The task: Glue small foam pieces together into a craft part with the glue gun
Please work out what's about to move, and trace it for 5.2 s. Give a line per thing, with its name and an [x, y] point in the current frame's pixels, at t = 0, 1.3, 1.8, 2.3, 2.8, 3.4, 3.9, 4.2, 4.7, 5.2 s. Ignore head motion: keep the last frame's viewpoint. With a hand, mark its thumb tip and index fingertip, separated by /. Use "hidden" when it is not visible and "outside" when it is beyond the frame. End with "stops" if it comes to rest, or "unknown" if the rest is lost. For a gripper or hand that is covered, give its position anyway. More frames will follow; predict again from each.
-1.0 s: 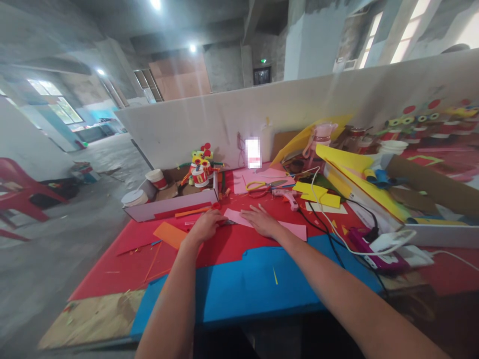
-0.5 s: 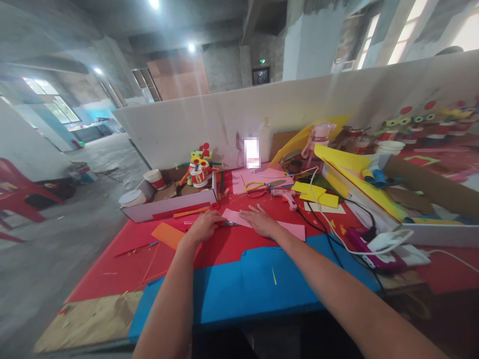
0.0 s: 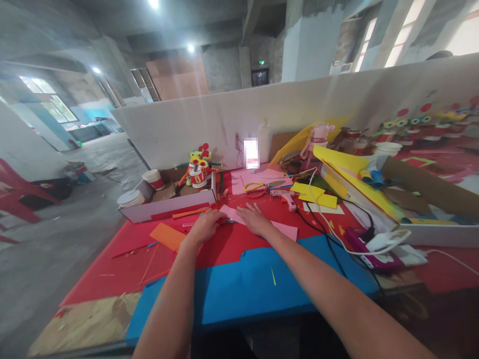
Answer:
small metal cutting tool: [223, 221] [226, 223] [231, 225] [235, 225] [238, 225] [240, 227] [248, 229] [250, 230] [256, 230] [261, 232]
left hand: [215, 224]/[227, 220] [217, 224]/[230, 222] [222, 224]/[235, 222] [229, 225]/[241, 223] [231, 225]/[242, 225] [233, 227]/[245, 226] [240, 229]/[252, 228] [242, 230]/[255, 228] [247, 230]/[257, 229] [254, 233]/[264, 231]
right hand: [244, 217]/[234, 212] [258, 223]/[247, 217] [258, 223]/[247, 217] [259, 221]/[247, 214] [269, 223]/[256, 219] [269, 223]/[255, 218] [268, 223]/[255, 219] [268, 222]/[255, 218] [278, 220]/[262, 218] [278, 221]/[262, 218]

